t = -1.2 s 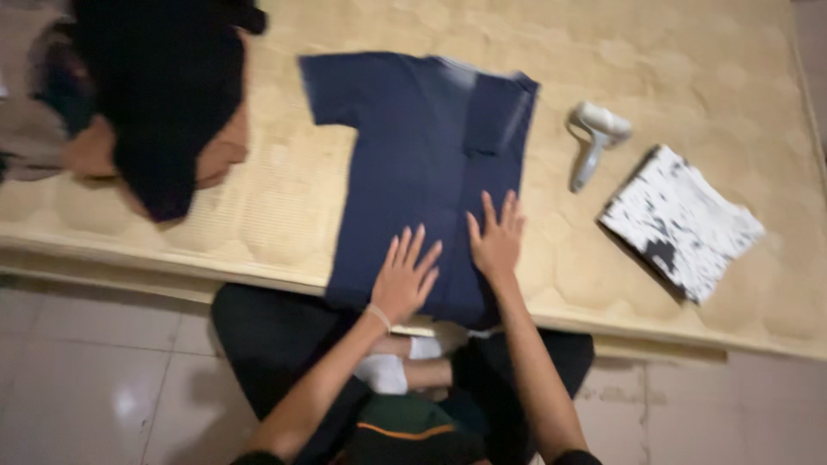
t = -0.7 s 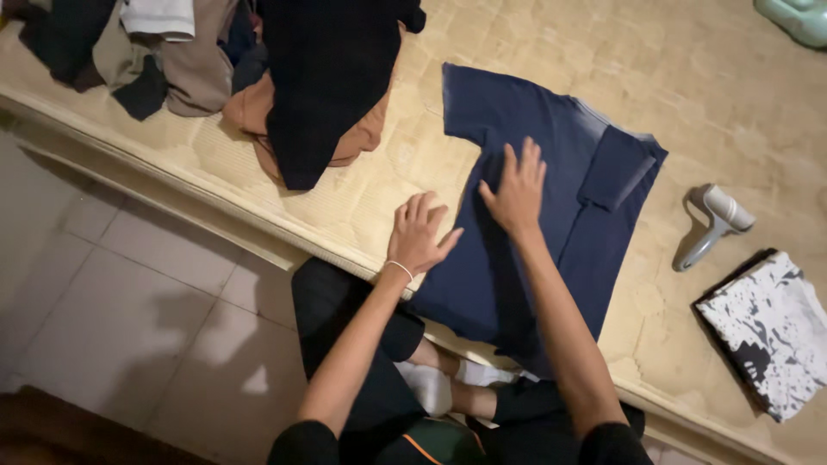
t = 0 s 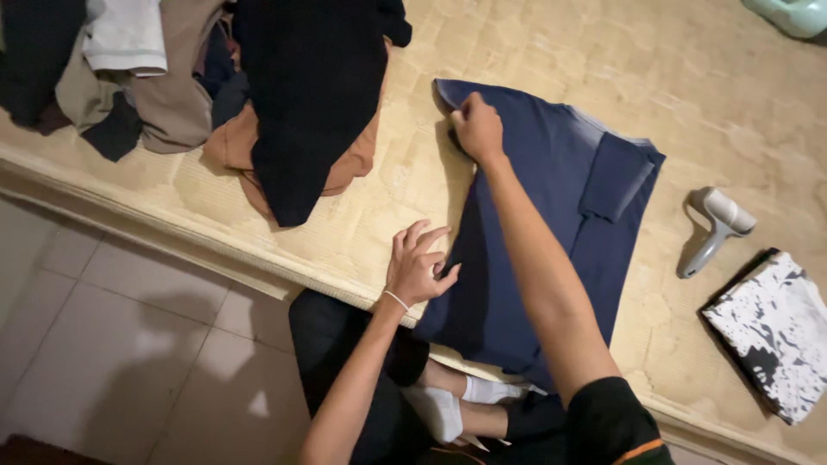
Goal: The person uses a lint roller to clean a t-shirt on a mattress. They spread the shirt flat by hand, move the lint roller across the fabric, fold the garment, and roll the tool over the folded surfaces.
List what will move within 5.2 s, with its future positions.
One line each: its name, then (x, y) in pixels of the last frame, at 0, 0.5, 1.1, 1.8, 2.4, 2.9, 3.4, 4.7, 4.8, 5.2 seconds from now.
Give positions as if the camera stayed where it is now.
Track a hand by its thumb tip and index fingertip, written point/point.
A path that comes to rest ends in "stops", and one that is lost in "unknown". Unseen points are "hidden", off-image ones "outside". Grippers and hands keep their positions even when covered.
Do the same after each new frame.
navy blue t-shirt: (540, 232) (560, 251) (579, 254) (564, 255) (571, 254) (593, 252) (575, 271) (559, 263) stops
gray and white lint roller: (720, 226) (720, 226) (720, 226) (720, 226) (720, 226) (720, 226) (720, 226) (692, 265) (659, 305) (520, 396)
left hand: (455, 270)/(431, 276) (463, 316)/(455, 311) (545, 373)/(549, 334) (573, 233)/(564, 224) (569, 164)/(565, 134) (518, 332)/(502, 295) (487, 400)/(460, 370) (473, 394)/(459, 375) (479, 402)/(468, 378) (475, 393)/(466, 372)
right hand: (458, 113)/(468, 109) (593, 161)/(584, 158) (661, 168)/(647, 173) (646, 181)/(636, 194) (641, 199)/(654, 204) (553, 352)/(567, 353) (506, 397)/(509, 393) (661, 288)/(697, 271) (631, 335)/(666, 314) (497, 441)/(525, 402)

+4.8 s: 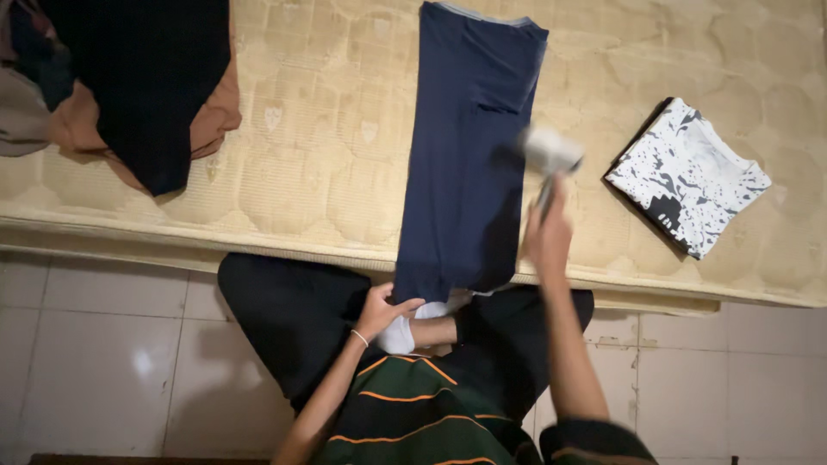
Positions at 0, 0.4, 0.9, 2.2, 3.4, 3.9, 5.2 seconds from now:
gray and white lint roller: (550, 165) (432, 278) (430, 244) (441, 144) (504, 59) (480, 81) (488, 98)
left hand: (419, 301)/(408, 285) (419, 296)/(409, 282) (414, 303)/(401, 289) (465, 291)/(458, 248) (456, 184)/(455, 150) stops
right hand: (534, 201)/(560, 172) (424, 324)/(441, 284) (425, 276)/(445, 238) (428, 175)/(448, 143) (491, 78)/(511, 56) (480, 97)/(491, 69) (481, 130)/(498, 98)

